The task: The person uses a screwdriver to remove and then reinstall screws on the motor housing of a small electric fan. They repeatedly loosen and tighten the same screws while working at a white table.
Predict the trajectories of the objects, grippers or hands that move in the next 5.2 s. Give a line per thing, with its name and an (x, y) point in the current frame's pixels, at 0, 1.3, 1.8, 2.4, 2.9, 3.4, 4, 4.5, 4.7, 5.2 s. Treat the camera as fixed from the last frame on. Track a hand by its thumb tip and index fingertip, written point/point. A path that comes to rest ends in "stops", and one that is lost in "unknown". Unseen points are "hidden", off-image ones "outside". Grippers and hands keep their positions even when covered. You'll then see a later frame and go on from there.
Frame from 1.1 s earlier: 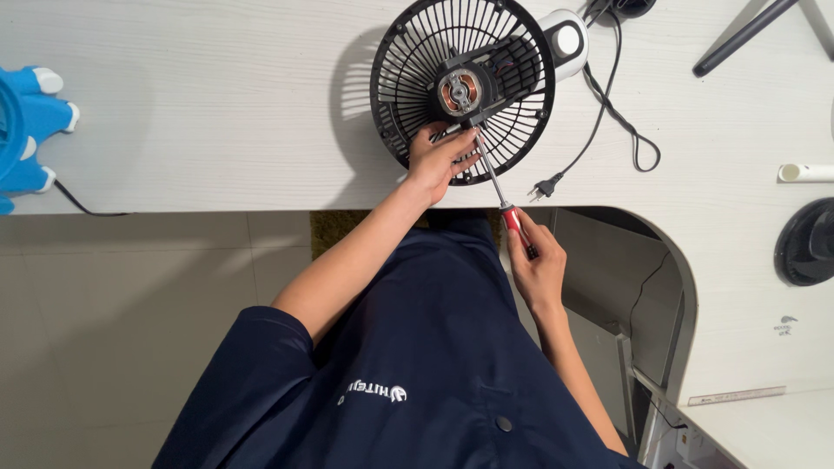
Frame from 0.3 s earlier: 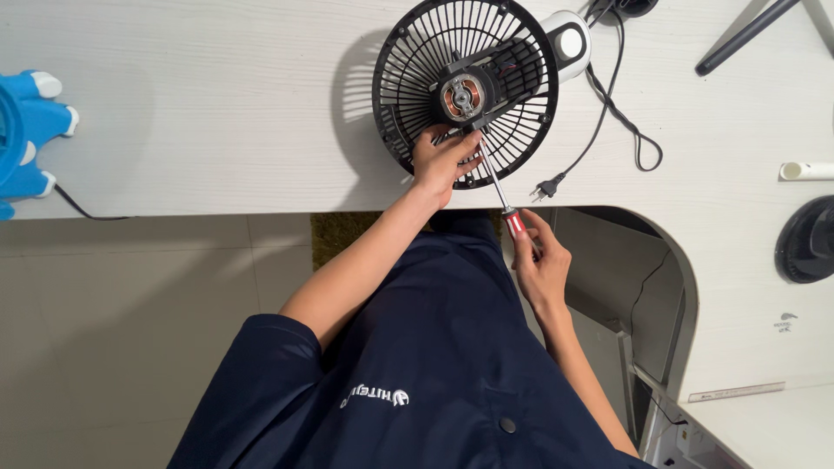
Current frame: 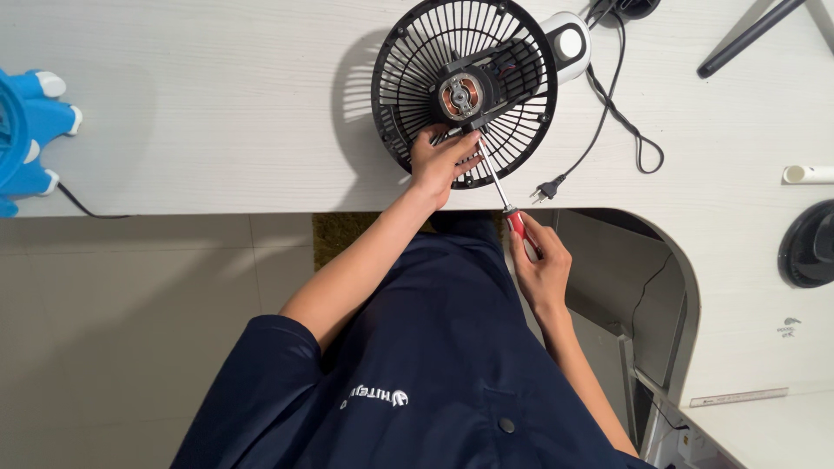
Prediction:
red and white handled screwdriver: (506, 202) (502, 205) (502, 203) (502, 201) (502, 205) (500, 207) (497, 211) (498, 211) (498, 213) (528, 233)
small silver screw: hidden hidden hidden hidden hidden hidden (474, 139) (474, 142) (475, 145) (466, 154)
left hand: (473, 138)/(450, 125) (477, 136)/(448, 127) (476, 136)/(446, 122) (477, 132)/(446, 120) (474, 136)/(448, 124) (475, 137)/(455, 127) (473, 142)/(467, 143) (470, 149)/(474, 145) (470, 149)/(474, 146) (468, 156)/(470, 154)
right hand: (515, 231)/(522, 214) (515, 236)/(520, 215) (510, 235)/(520, 212) (512, 233)/(517, 210) (510, 237)/(516, 210) (501, 238)/(515, 212) (497, 242)/(510, 215) (496, 245)/(509, 218) (499, 247)/(511, 219) (522, 266)/(536, 238)

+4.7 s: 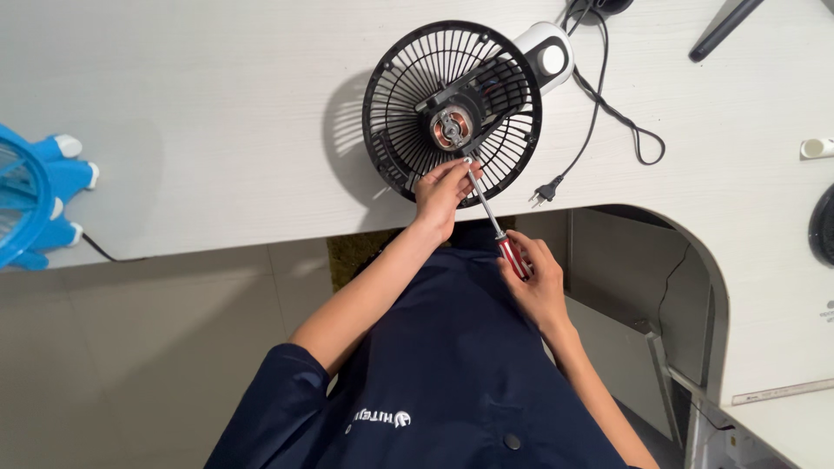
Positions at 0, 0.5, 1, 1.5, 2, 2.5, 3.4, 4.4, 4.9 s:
red and white handled screwdriver: (495, 227) (529, 243) (578, 263) (629, 281) (782, 342) (812, 331) (806, 330) (635, 214) (584, 167)
small silver screw: (468, 160) (457, 171) (534, 222) (610, 271) (772, 318) (811, 309) (818, 306) hidden hidden
left hand: (462, 165)/(467, 161) (459, 174)/(462, 171) (557, 245)/(559, 246) (600, 269)/(597, 269) (651, 280)/(649, 274) (667, 274)/(658, 267) (678, 268)/(671, 257) (602, 275)/(596, 212) (573, 240)/(552, 195)
right hand: (500, 260)/(509, 231) (527, 277)/(537, 247) (563, 264)/(579, 252) (624, 279)/(627, 277) (775, 323)/(766, 322) (811, 314)/(804, 312) (811, 313)/(802, 311) (597, 241)/(621, 198) (568, 226)/(580, 177)

